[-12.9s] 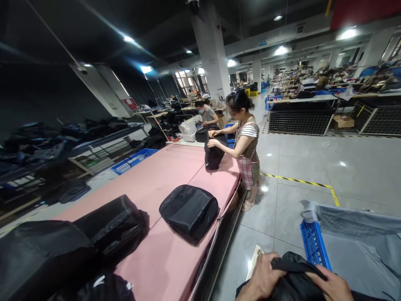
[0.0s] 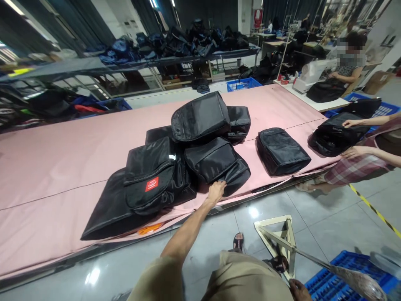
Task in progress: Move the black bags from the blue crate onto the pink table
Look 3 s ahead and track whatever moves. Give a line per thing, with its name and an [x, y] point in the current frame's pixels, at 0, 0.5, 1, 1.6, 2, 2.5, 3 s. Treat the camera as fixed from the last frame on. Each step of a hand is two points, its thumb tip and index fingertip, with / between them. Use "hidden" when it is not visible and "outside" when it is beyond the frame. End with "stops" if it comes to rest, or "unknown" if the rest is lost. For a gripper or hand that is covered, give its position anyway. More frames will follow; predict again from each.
black inside-out bag: [217, 165] [238, 184] [252, 209] [267, 179] [254, 176] [262, 184] [274, 198]
left hand: [224, 186]/[225, 186] [243, 196]/[239, 199] [237, 228]/[238, 223] [233, 203]/[238, 189] [235, 180]/[238, 177] [252, 181]/[253, 179] [254, 210]/[254, 205]

